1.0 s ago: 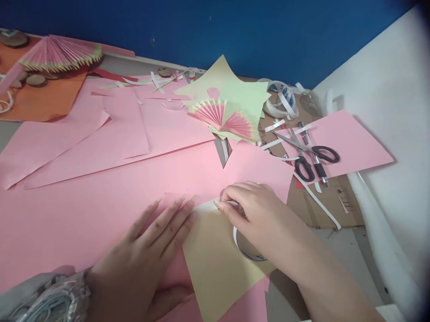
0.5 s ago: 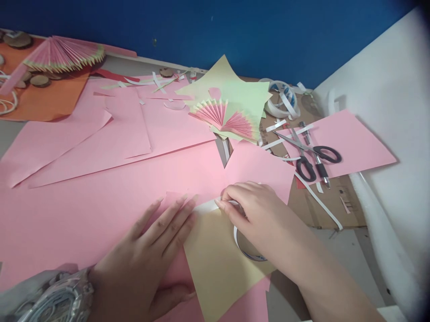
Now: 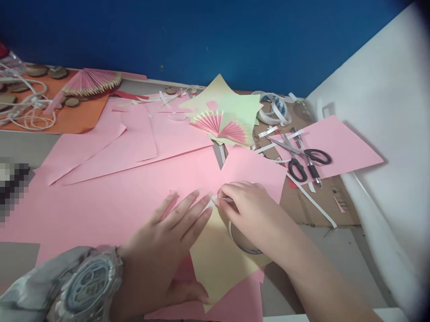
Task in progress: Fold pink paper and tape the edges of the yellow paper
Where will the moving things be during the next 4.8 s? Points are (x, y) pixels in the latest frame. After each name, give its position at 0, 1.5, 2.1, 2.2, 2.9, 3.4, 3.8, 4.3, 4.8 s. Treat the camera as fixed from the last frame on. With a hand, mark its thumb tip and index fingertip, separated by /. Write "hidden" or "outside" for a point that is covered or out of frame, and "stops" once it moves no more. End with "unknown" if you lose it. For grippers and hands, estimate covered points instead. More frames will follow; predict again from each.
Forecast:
thin roll of double-sided tape: (247, 230) (204, 214) stops
left hand: (217, 296)/(212, 211) (169, 244)/(169, 194) (167, 243)/(171, 196) (167, 243)/(171, 196) (168, 250)/(167, 193) (168, 250)/(168, 195) (169, 249)/(173, 195) stops
right hand: (223, 196)/(235, 211) (185, 185)/(189, 195) (185, 185)/(190, 195) (185, 185)/(189, 195) (185, 186)/(192, 195) stops

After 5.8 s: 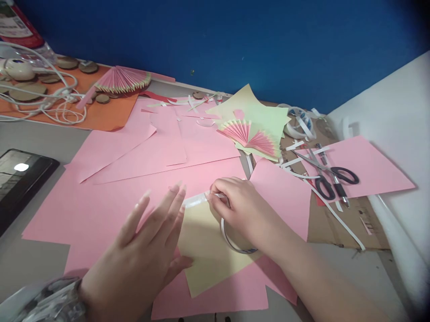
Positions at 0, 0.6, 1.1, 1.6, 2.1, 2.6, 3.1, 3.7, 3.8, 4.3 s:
thin roll of double-sided tape: (240, 228) (240, 229) (241, 228) (242, 229) (241, 228) (241, 228) (252, 232) (256, 223) (253, 225) (245, 223)
left hand: (197, 255)/(190, 207) (193, 250)/(188, 205) (202, 262)/(199, 206) (205, 265)/(205, 201) (202, 257)/(204, 200) (199, 256)/(193, 203) (204, 258)/(208, 199) (204, 261)/(206, 202) (202, 266)/(205, 206) (202, 271)/(201, 212)
right hand: (215, 195)/(224, 204) (216, 195)/(227, 205) (215, 195)/(227, 206) (216, 194)/(229, 205) (216, 194)/(227, 205) (216, 194)/(226, 206) (225, 196)/(245, 214) (232, 196)/(239, 208) (229, 197)/(236, 208) (227, 200)/(235, 211)

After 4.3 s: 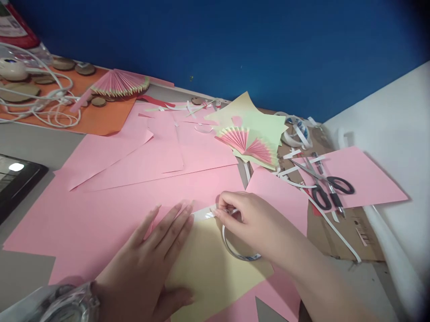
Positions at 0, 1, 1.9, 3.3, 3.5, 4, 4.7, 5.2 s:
yellow rectangular paper sheet: (208, 264) (208, 263) (208, 263) (187, 247) stops
thin roll of double-sided tape: (242, 235) (242, 237) (242, 239) (215, 215) (214, 216) (218, 213) (223, 209) (223, 206)
left hand: (196, 286)/(197, 222) (199, 285)/(198, 221) (197, 287)/(202, 222) (188, 255)/(184, 202) (188, 258)/(182, 202) (190, 256)/(183, 201) stops
right hand: (224, 210)/(233, 222) (222, 206)/(233, 219) (223, 211)/(230, 221) (193, 192)/(202, 203) (194, 192)/(202, 203) (195, 196)/(201, 209) (207, 188)/(219, 203) (205, 185)/(216, 199)

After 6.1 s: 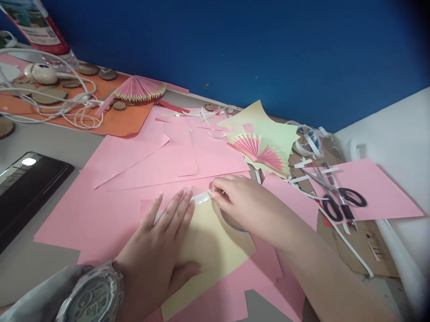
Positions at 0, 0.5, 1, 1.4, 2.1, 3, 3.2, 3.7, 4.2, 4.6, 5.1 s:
thin roll of double-sided tape: (237, 212) (237, 212) (238, 212) (238, 213) hidden (240, 206) (247, 209) (246, 213) stops
left hand: (204, 261)/(197, 204) (209, 261)/(208, 200) unknown
right hand: (221, 190)/(230, 203) (220, 190)/(230, 203) (219, 189)/(228, 203) (219, 189)/(230, 204) (224, 196)/(225, 207) (234, 200)/(232, 206) (231, 193)/(232, 204) (226, 188)/(235, 201) stops

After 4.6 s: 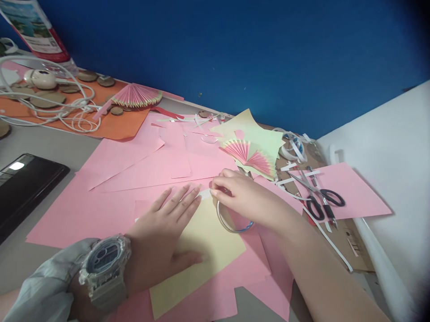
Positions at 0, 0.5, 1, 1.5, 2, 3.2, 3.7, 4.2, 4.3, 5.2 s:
yellow rectangular paper sheet: (192, 247) (192, 247) (192, 247) (192, 247) (190, 256) (185, 268) stops
thin roll of double-sided tape: (236, 212) (235, 212) (235, 212) (235, 210) (239, 220) (233, 232) (235, 240) (237, 240) (237, 240) (235, 237)
right hand: (217, 188)/(223, 202) (217, 187)/(220, 201) (216, 187)/(220, 201) (216, 188)/(218, 199) (223, 197)/(227, 208) (233, 204)/(232, 212) (234, 207)/(243, 214) (234, 207)/(246, 213) stops

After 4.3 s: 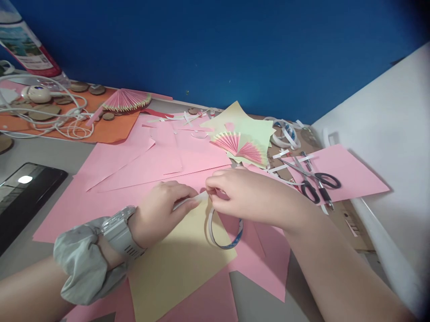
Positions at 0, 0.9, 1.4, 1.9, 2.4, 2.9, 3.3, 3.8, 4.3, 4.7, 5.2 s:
yellow rectangular paper sheet: (178, 255) (178, 256) (179, 258) (191, 255) (197, 246) (199, 247) (199, 254) (201, 256) (200, 255) (201, 230) (221, 200)
thin roll of double-sided tape: (226, 226) (225, 223) (224, 227) (231, 229) (238, 226) (240, 227) (241, 231) (225, 231) (223, 230) (221, 205) (215, 182)
black-handled scissors: (311, 179) (311, 179) (311, 179) (311, 179) (311, 179) (332, 173) (354, 167) (270, 180) (257, 176) (248, 183) (276, 183)
left hand: (200, 198)/(199, 203) (200, 198)/(209, 195) (199, 201)/(202, 201) (217, 197)/(214, 203) (221, 197)/(220, 202) (221, 195)/(215, 201) (220, 202)/(226, 203) (224, 201)/(222, 207) (217, 198)/(211, 204) (210, 180)/(207, 184) (192, 168)/(191, 171)
right hand: (222, 196)/(232, 200) (224, 196)/(233, 199) (239, 202)/(248, 203) (240, 206)/(244, 216) (299, 180)/(289, 169) unknown

